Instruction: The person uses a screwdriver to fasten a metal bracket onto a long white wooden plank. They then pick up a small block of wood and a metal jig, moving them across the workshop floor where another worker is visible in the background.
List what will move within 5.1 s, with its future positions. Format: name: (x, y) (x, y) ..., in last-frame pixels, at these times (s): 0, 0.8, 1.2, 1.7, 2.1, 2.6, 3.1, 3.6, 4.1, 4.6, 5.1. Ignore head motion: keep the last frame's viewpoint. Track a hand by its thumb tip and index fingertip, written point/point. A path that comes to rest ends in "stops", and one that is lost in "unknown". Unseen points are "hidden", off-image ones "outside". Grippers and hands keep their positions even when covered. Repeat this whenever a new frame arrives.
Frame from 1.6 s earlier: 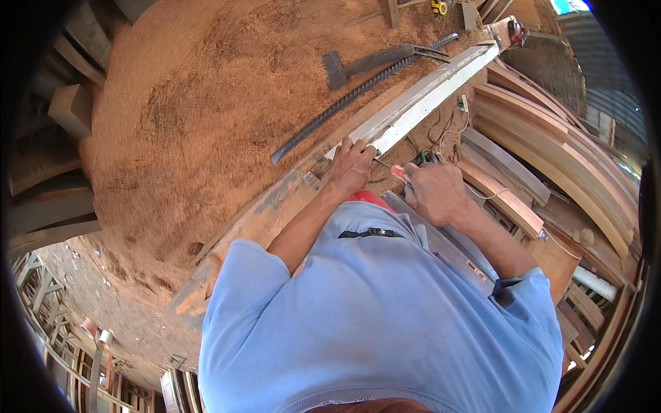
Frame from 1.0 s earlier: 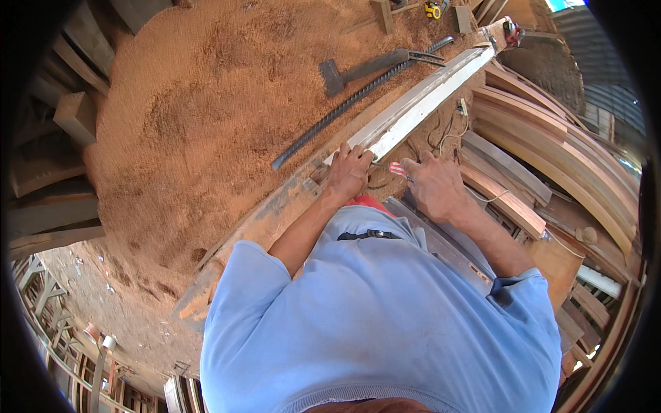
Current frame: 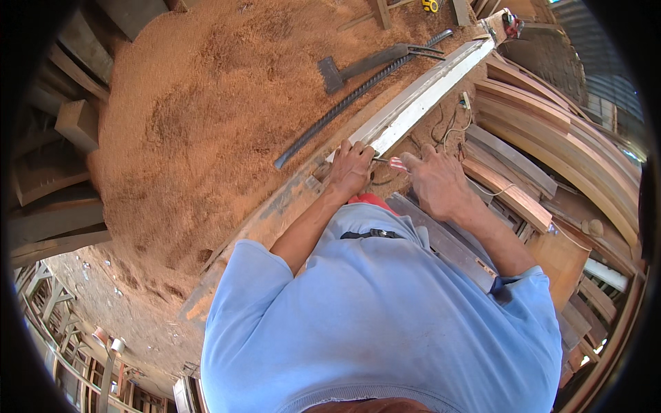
red-striped screwdriver: (397, 163) (399, 165) (397, 174) (399, 164) (397, 164) (401, 159) (401, 164) (397, 165) (396, 163) (409, 172) (422, 166)
long white wooden plank: (416, 99) (416, 99) (416, 99) (416, 99) (416, 99) (416, 99) (416, 99) (416, 99) (416, 99) (425, 104) (448, 106)
right hand: (412, 178)/(414, 161) (411, 170)/(410, 159) (412, 194)/(405, 177) (406, 172)/(413, 174) (411, 176)/(405, 163) (411, 168)/(415, 159) (416, 176)/(419, 164) (412, 179)/(417, 169) (407, 171)/(403, 153) (428, 190)/(422, 167) (429, 181)/(429, 162)

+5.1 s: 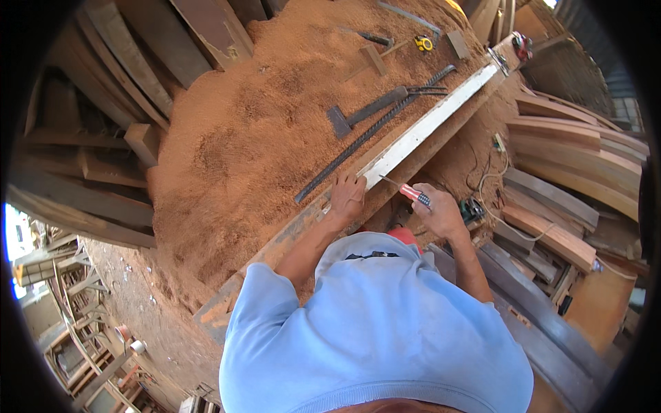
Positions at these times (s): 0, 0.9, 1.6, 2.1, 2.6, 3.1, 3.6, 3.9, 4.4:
red-striped screwdriver: (408, 191) (424, 162) (386, 141) (376, 162) (374, 168) (374, 170) (370, 177) (365, 183) (360, 182)
long white wooden plank: (423, 128) (418, 158) stops
left hand: (364, 191)/(361, 184) (350, 188)/(342, 184) (364, 187)/(347, 182) (373, 192)/(359, 188) (356, 187)/(348, 188) stops
right hand: (416, 205)/(417, 187) (437, 168)/(427, 156) (399, 140)/(387, 132) (389, 155)/(373, 150) (387, 161)/(372, 154) (387, 162)/(369, 156) (378, 173)/(370, 163) (373, 173)/(365, 164) (365, 179)/(358, 169)

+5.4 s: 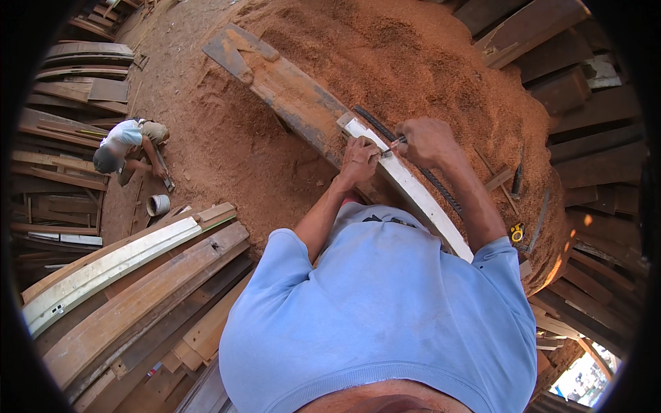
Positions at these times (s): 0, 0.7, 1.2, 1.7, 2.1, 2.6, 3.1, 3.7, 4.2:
left hand: (377, 157)/(379, 154) (377, 157)/(378, 155) (377, 157)/(377, 154) (375, 157)/(377, 153) (383, 155)/(385, 148) stops

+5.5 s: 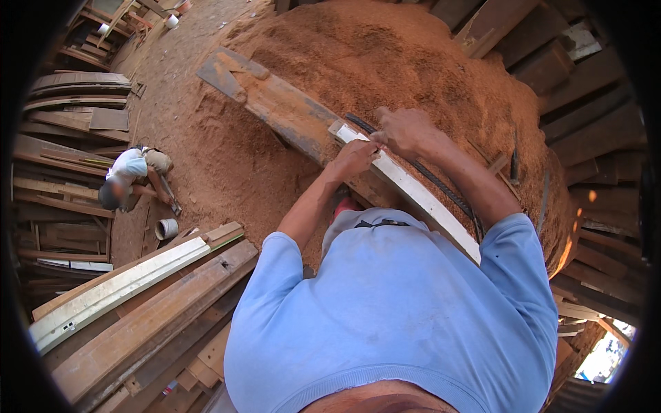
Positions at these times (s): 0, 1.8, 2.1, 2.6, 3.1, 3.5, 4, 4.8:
right hand: (382, 139)/(385, 131) (375, 138)/(377, 127) (378, 143)/(382, 130) (383, 138)/(382, 126) (385, 142)/(383, 130) (383, 146)/(384, 133) (386, 142)/(383, 132) (390, 147)/(397, 138)

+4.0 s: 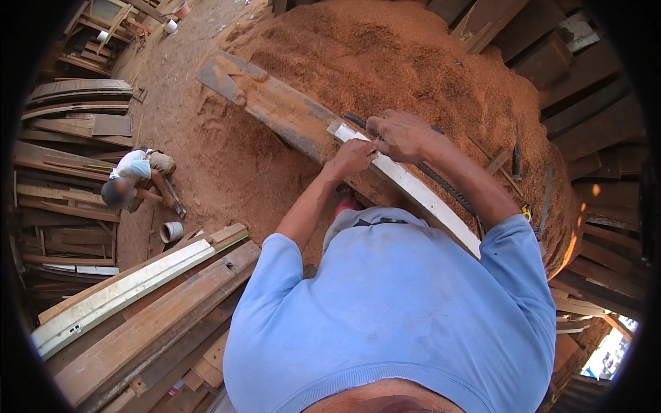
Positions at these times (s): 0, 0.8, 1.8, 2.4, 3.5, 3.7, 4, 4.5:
red-striped screwdriver: (377, 142) hidden hidden (381, 149) (420, 182) stops
right hand: (384, 140)/(380, 131) (388, 146)/(395, 136) (382, 144)/(381, 133) (391, 151)/(385, 144) (437, 181)/(434, 188) (438, 179)/(433, 190) (441, 177)/(435, 190) (441, 184)/(438, 193)

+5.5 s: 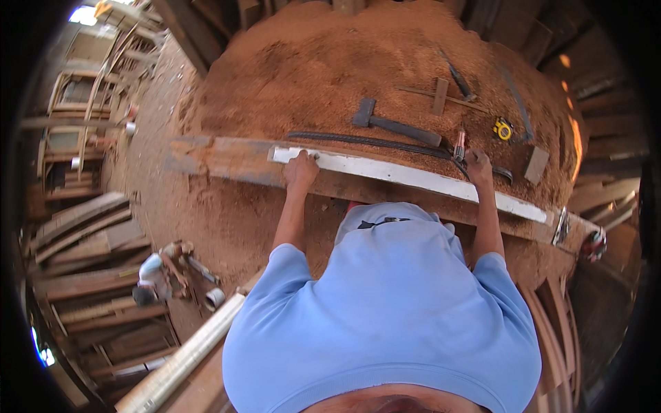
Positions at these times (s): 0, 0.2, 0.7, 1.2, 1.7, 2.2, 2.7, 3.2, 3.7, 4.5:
small metal bracket: (314, 156) (308, 155) (308, 154) (339, 157) (377, 160) (453, 187) (516, 240) (518, 233) (525, 231) (530, 233)
left hand: (312, 157)/(304, 159) (308, 156)/(303, 161) (315, 161)/(303, 150) (315, 157)/(308, 150) (390, 165)/(383, 162) (457, 200)/(455, 187) (519, 249)/(516, 241) (522, 241)/(517, 235) (529, 239)/(524, 234) (534, 240)/(529, 236)
right hand: (465, 152)/(466, 154) (453, 160)/(453, 160) (451, 169)/(452, 170) (447, 170)/(448, 171) (408, 153)/(401, 157) (496, 206)/(493, 205) (556, 234)/(556, 243) (557, 218)/(560, 231) (550, 221)/(558, 229) (550, 225)/(555, 227)

